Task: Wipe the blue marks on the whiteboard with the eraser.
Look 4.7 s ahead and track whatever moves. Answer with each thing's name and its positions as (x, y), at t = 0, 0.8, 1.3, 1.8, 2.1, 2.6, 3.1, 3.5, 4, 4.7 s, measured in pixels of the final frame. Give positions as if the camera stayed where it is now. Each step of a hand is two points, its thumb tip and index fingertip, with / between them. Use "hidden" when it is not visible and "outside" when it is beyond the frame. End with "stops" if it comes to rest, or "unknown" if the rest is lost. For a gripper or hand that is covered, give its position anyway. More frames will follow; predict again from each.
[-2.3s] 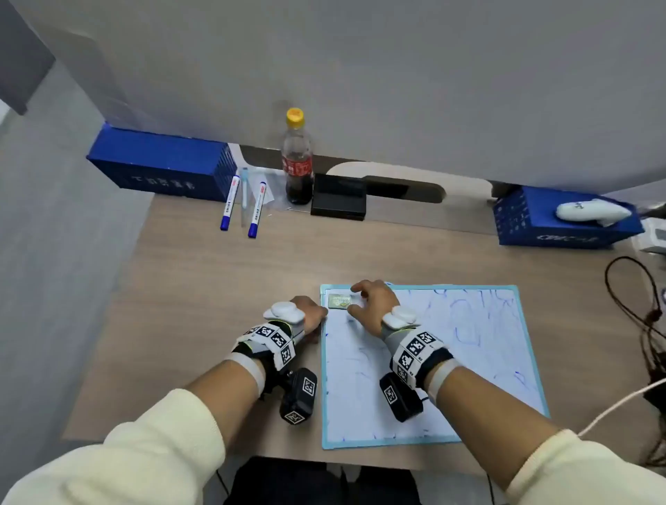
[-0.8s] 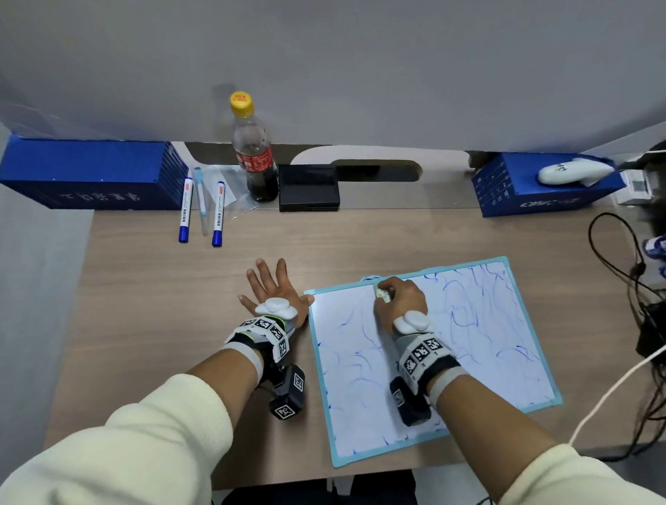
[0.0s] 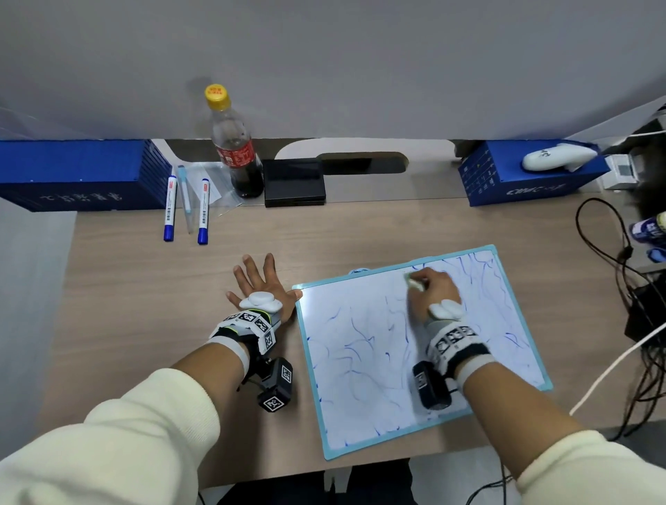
small green eraser: (415, 282) (381, 293) (399, 282) (410, 278) (431, 274) (461, 269) (488, 262) (486, 262) (498, 290) (462, 289)
left hand: (301, 288)/(268, 255) (306, 286)/(277, 254) (356, 275)/(306, 252) (356, 277)/(306, 252) (356, 277)/(306, 252) (348, 282)/(304, 253) stops
right hand: (413, 288)/(406, 279) (379, 301)/(373, 291) (399, 287)/(394, 279) (411, 286)/(406, 276) (435, 282)/(429, 272) (458, 272)/(456, 264) (486, 265)/(483, 257) (482, 267)/(480, 257) (496, 297)/(494, 289) (461, 296)/(459, 287)

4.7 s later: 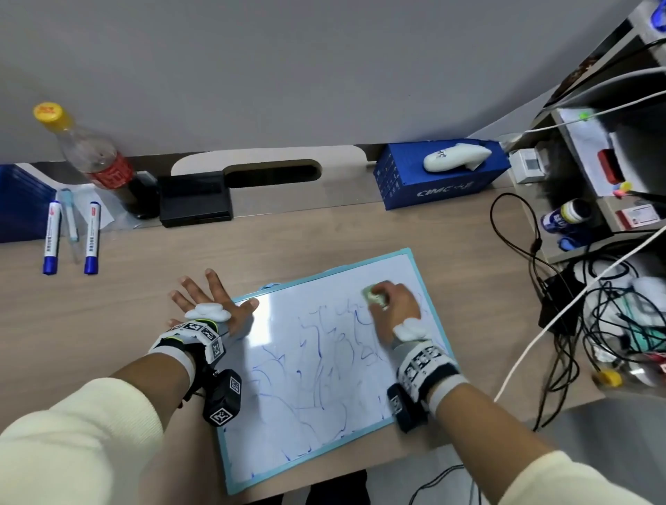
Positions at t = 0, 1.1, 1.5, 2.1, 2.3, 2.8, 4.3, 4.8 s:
small green eraser: (374, 297) (314, 320) (285, 327) (265, 334) (280, 314) (227, 354) (218, 368) (306, 337)
left hand: (257, 298)/(209, 274) (260, 295)/(210, 272) (234, 302)/(207, 276) (200, 331)/(162, 303) stops
right hand: (373, 305)/(371, 295) (317, 330)/(313, 320) (285, 339)/(282, 329) (271, 341)/(267, 331) (284, 324)/(281, 312) (239, 362)/(227, 354) (229, 374)/(218, 369) (303, 347)/(306, 324)

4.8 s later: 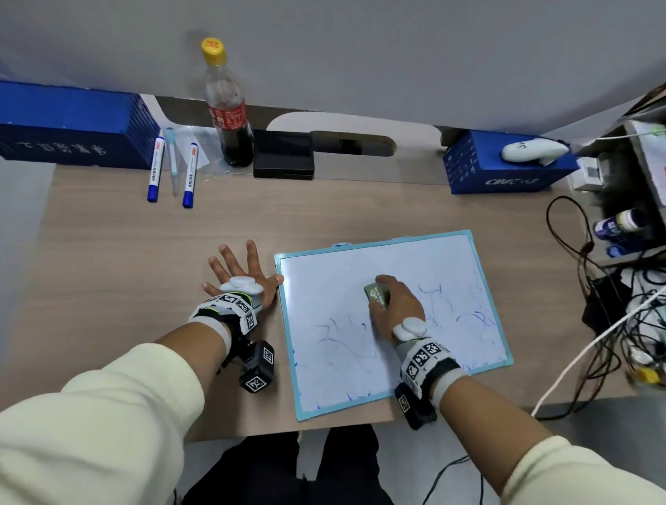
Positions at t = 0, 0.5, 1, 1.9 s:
small green eraser: (375, 294) (367, 302) (382, 297) (415, 288)
left hand: (284, 271)/(249, 243) (282, 273)/(249, 243) (282, 271)/(249, 242) (351, 278)/(301, 236)
right hand: (372, 301)/(375, 282) (366, 310)/(366, 298) (382, 302)/(381, 292) (417, 298)/(415, 282)

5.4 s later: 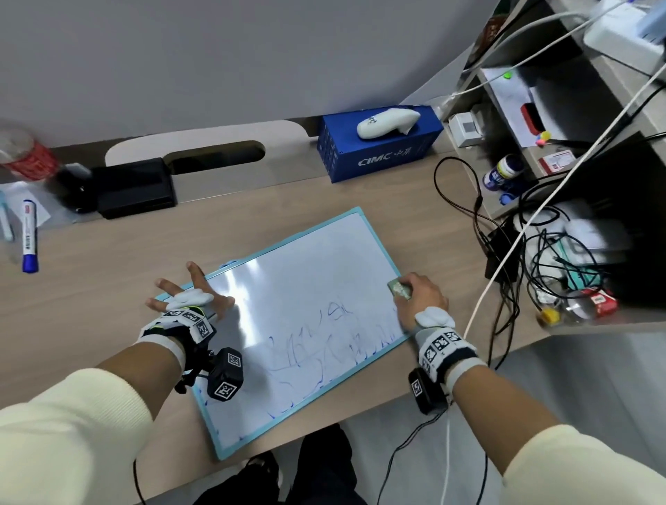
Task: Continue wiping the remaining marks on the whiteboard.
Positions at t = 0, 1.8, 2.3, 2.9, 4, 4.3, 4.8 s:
small green eraser: hidden (279, 341) (249, 359) (254, 345) (214, 394) (209, 383) (232, 406)
left hand: (231, 297)/(187, 268) (206, 309)/(172, 277) (180, 338)/(143, 313) (182, 339)/(143, 313) (190, 360)/(149, 330) stops

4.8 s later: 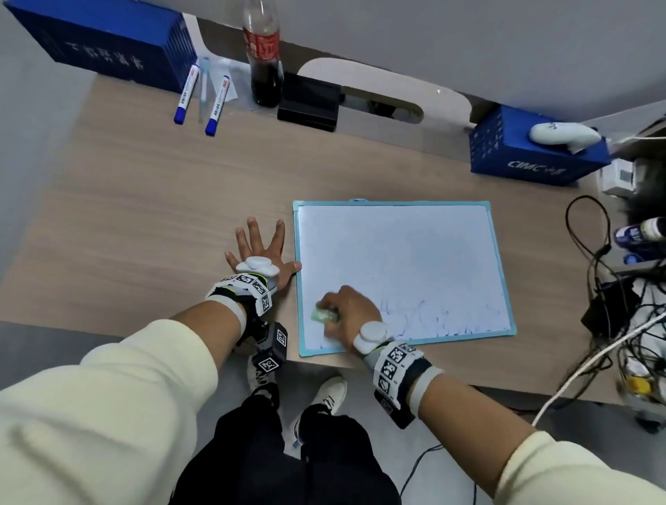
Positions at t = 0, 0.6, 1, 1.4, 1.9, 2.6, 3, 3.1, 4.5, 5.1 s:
small green eraser: (324, 314) (332, 308) (380, 303) (409, 284) (404, 301) (431, 301) (401, 304) (443, 299) (477, 298) (499, 303)
left hand: (300, 263)/(280, 223) (299, 264)/(280, 221) (301, 262)/(280, 221) (299, 262)/(280, 221) (300, 261)/(279, 221) (299, 262)/(280, 222) (345, 279)/(316, 229) (347, 284)/(317, 231) (364, 289)/(331, 235) (361, 292)/(327, 235)
right hand: (327, 323)/(318, 306) (334, 317)/(333, 304) (379, 310)/(380, 300) (408, 286)/(410, 280) (401, 308)/(406, 296) (427, 306)/(435, 290) (404, 314)/(404, 307) (442, 308)/(440, 302) (472, 301)/(472, 297) (497, 309)/(500, 303)

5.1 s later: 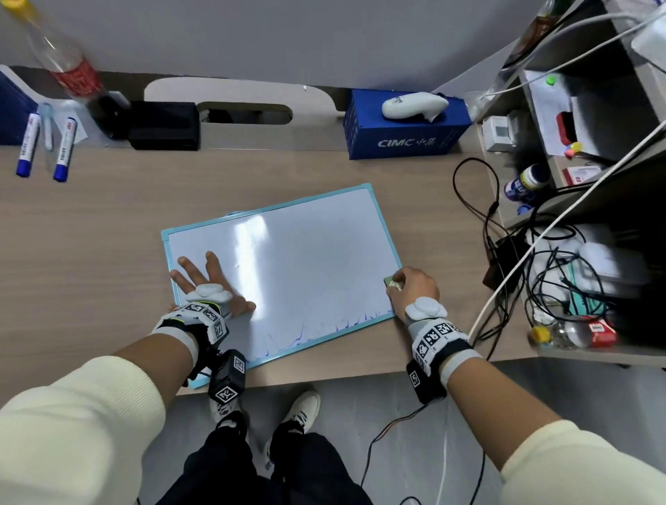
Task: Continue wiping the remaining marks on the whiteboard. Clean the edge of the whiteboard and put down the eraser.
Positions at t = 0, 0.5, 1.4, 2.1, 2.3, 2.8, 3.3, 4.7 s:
small green eraser: (392, 283) (400, 285) (398, 290) (364, 305) (394, 295) (369, 304) (362, 303) (280, 331)
left hand: (254, 304)/(206, 255) (255, 304)/(206, 255) (255, 304)/(206, 255) (256, 302)/(208, 253) (257, 303)/(208, 254) (256, 301)/(208, 253) (256, 301)/(208, 252) (190, 291)/(157, 265)
right hand: (391, 290)/(394, 283) (398, 292)/(401, 285) (393, 297)/(401, 286) (365, 312)/(370, 301) (393, 304)/(398, 295) (368, 311)/(373, 302) (360, 311)/(367, 306) (280, 341)/(284, 336)

